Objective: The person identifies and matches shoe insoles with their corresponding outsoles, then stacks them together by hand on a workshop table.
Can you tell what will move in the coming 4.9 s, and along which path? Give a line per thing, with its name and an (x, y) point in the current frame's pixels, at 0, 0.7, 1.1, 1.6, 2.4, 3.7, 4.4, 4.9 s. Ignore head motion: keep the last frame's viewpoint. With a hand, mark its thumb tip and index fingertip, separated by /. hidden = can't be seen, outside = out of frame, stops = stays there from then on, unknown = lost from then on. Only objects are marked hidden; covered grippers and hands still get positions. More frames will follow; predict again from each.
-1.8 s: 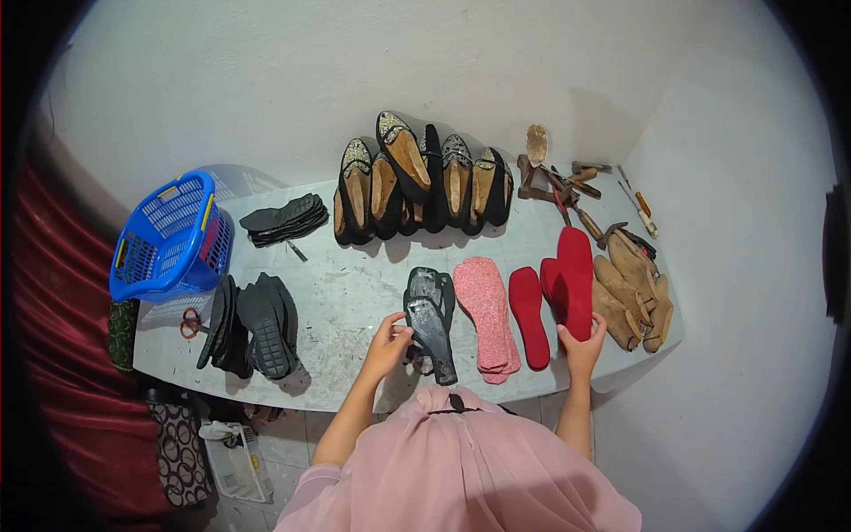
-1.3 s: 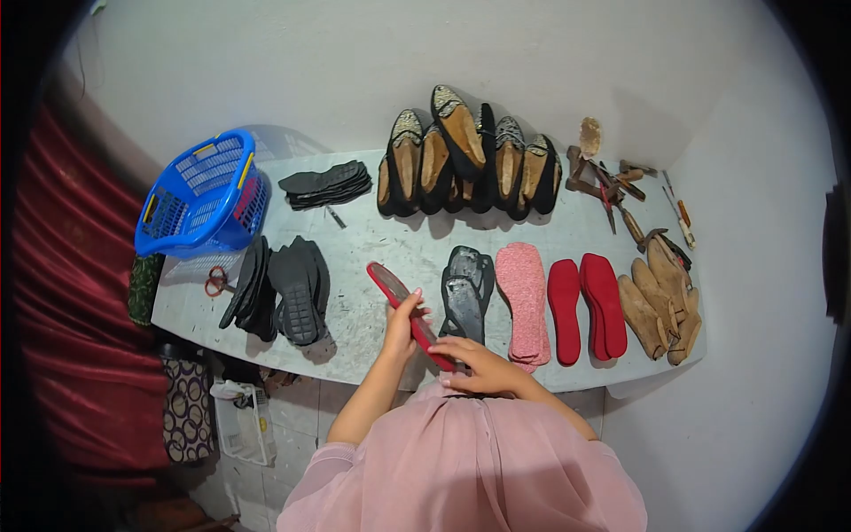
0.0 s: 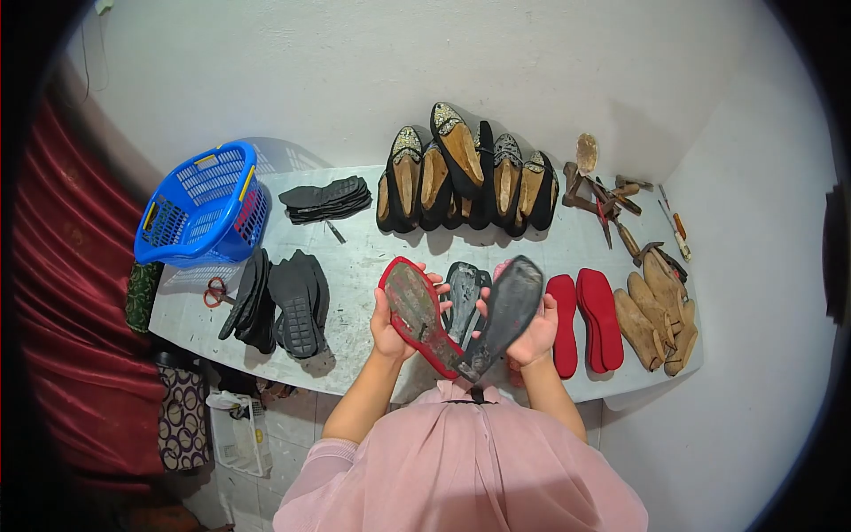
red insole: (420, 317) (431, 306) (439, 309) (444, 305) (424, 341) (460, 321) (439, 344) (390, 355)
black outsole: (505, 317) (459, 318) (465, 319) (470, 319) (418, 298) hidden hidden hidden
left hand: (368, 288)/(419, 264) (407, 349)/(453, 266) (416, 351)/(463, 269) (434, 335)/(469, 272) (358, 273)/(400, 240) (427, 290)/(440, 290) (402, 311)/(418, 293) (328, 332)/(344, 310)
right hand: (550, 293)/(505, 273) (436, 368)/(461, 295) (440, 367)/(466, 294) (437, 370)/(468, 294) (451, 360)/(468, 305) (489, 343)/(484, 344) (461, 355)/(456, 358) (420, 368)/(420, 362)

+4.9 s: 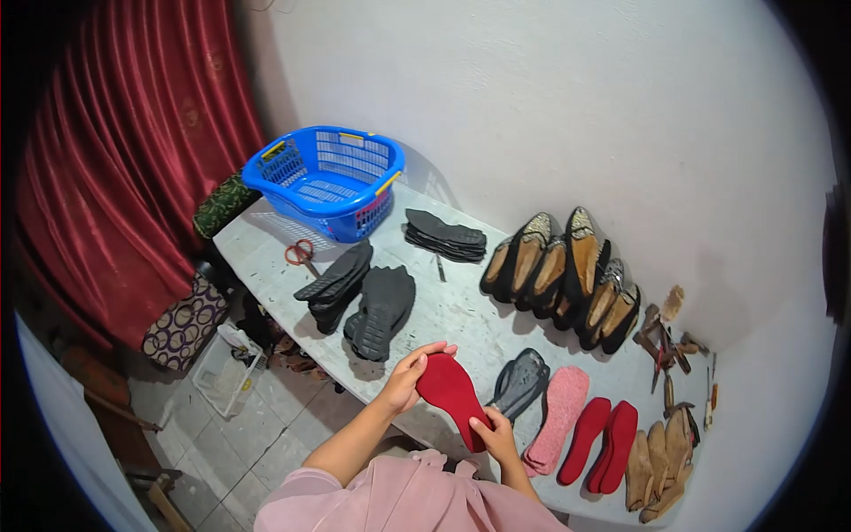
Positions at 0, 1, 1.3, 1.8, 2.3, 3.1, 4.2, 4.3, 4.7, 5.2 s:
red insole: (456, 398) (308, 240) (322, 167) (369, 202) stops
red insole: (618, 446) (618, 446) (618, 446) (618, 446) (618, 446) (618, 446) (608, 392) (545, 380) (395, 340) (355, 326)
left hand: (425, 355)/(443, 344) (302, 250)/(307, 235) (318, 178)/(320, 165) (368, 199)/(369, 206) (365, 190)/(365, 196) (437, 263)/(447, 261) (493, 377)/(492, 361) (493, 373)/(489, 356) (412, 346)/(405, 315) (355, 321)/(359, 288)
right hand: (472, 419)/(471, 414) (308, 273)/(322, 259) (327, 252)/(354, 230) (429, 318)/(461, 309) (435, 333)/(463, 328) (507, 438)/(525, 436) (580, 425)/(599, 425) (526, 412)/(540, 406) (485, 388)/(500, 384) (504, 390)/(533, 392)

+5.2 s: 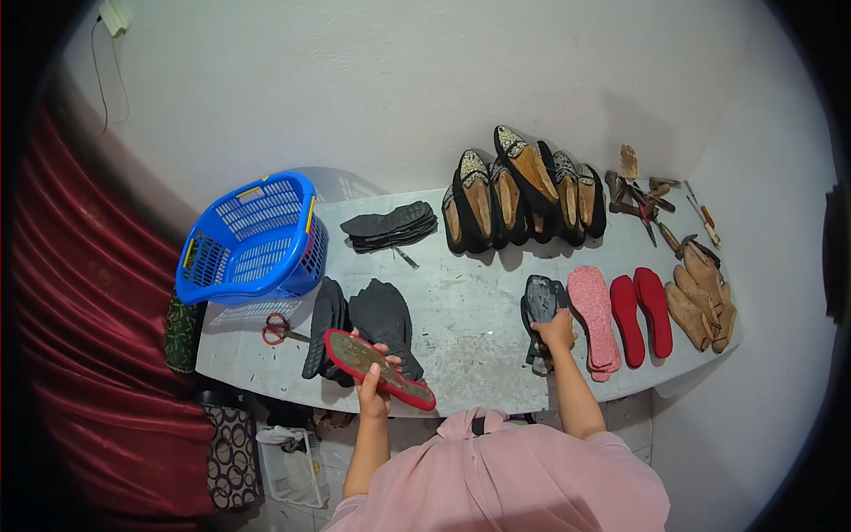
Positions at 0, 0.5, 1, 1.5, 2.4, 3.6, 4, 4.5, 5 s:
red insole: (378, 370) (368, 369) (355, 362) (346, 375) (400, 398) (335, 522) (341, 528) (339, 505) (309, 435)
black outsole: (540, 314) (493, 316) (382, 365) (369, 386) (420, 402) hidden hidden (306, 493) (280, 408)
left hand: (378, 368)/(356, 335) (356, 374)/(347, 326) (341, 389)/(363, 328) (315, 413)/(340, 339) (414, 406)/(384, 362) outside/(284, 515) (297, 529)/(301, 512) (297, 511)/(294, 495) (277, 422)/(276, 410)
right hand: (535, 327)/(561, 312) (489, 326)/(490, 312) (391, 401)/(395, 348) (390, 423)/(384, 366) (438, 433)/(427, 388) outside/(351, 522) (330, 530)/(325, 512) (332, 507)/(331, 496) (290, 420)/(289, 407)

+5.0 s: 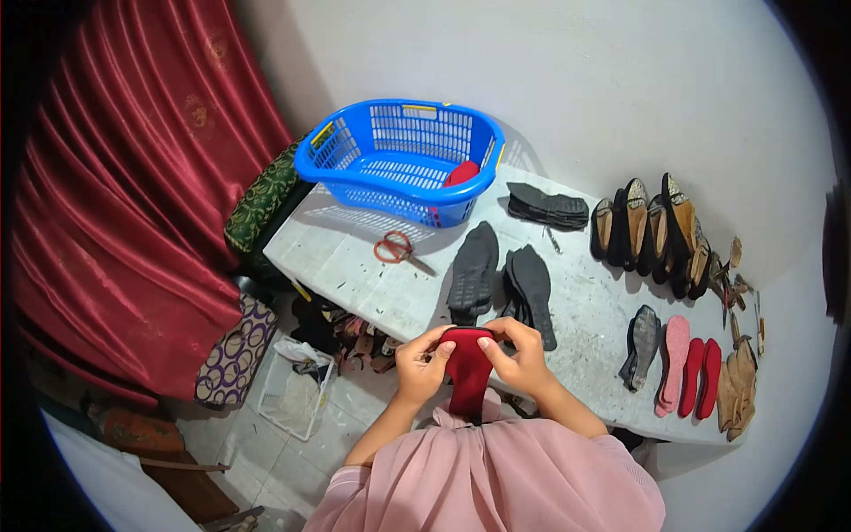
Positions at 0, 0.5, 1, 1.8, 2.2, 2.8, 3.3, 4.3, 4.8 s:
red insole: (468, 368) (507, 298) (519, 275) (531, 265) (534, 277) (541, 274) (549, 278) (559, 273) (573, 254)
black outsole: (465, 327) (507, 277) (519, 270) (538, 259) (540, 262) (542, 267) hidden hidden (564, 253)
left hand: (453, 341)/(452, 328) (502, 291)/(500, 281) (523, 272)/(522, 261) (520, 266)/(515, 254) (528, 277)/(527, 265) (524, 267)/(531, 253) (542, 277)/(549, 261) (557, 273)/(564, 255) (563, 275)/(565, 248)
right hand: (479, 344)/(483, 328) (539, 279)/(541, 273) (556, 273)/(559, 265) (573, 282)/(577, 276) (548, 292)/(556, 284) (555, 287)/(565, 283) (540, 290)/(550, 282) (581, 255)/(565, 243) (574, 254)/(574, 232)

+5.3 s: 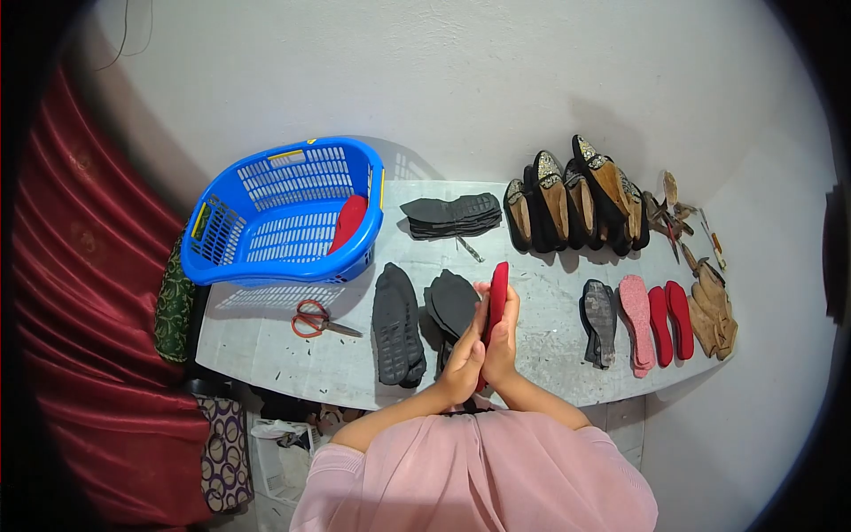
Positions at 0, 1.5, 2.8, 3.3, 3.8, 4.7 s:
red insole: (496, 313) (452, 328) (557, 341) (560, 345) (562, 351) (540, 334)
left hand: (481, 342)/(485, 299) (402, 305)/(389, 280) (563, 278)/(579, 289) (558, 324)/(564, 316) (558, 341)/(569, 328) (528, 280)/(531, 272)
right hand: (504, 321)/(491, 279) (533, 343)/(504, 324) (553, 378)/(548, 354) (554, 379)/(565, 367) (573, 360)/(577, 352) (543, 353)/(538, 347)

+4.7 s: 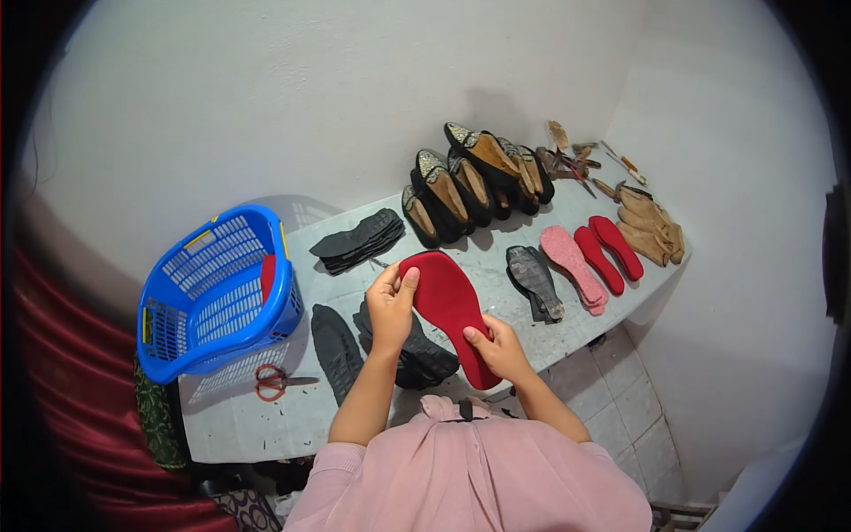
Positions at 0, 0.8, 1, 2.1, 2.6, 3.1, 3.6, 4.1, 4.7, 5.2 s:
red insole: (452, 313) (333, 338) (319, 339) (273, 286) (267, 274) (267, 274) (267, 274) (267, 274) hidden hidden
left hand: (414, 269)/(418, 261) (334, 352)/(332, 341) (327, 356)/(327, 347) (273, 291)/(269, 295) (248, 248)/(245, 240) (399, 333)/(404, 310) (540, 326)/(528, 306) (562, 327)/(545, 313) (581, 324)/(565, 313) (591, 322)/(577, 312)
right hand: (466, 329)/(462, 326) (364, 361)/(360, 348) (349, 369)/(344, 347) (403, 288)/(405, 276) (477, 325)/(483, 312) (534, 309)/(543, 293) (621, 298)/(628, 287) (609, 284)/(619, 271) (616, 284)/(625, 269) (608, 277)/(620, 261)

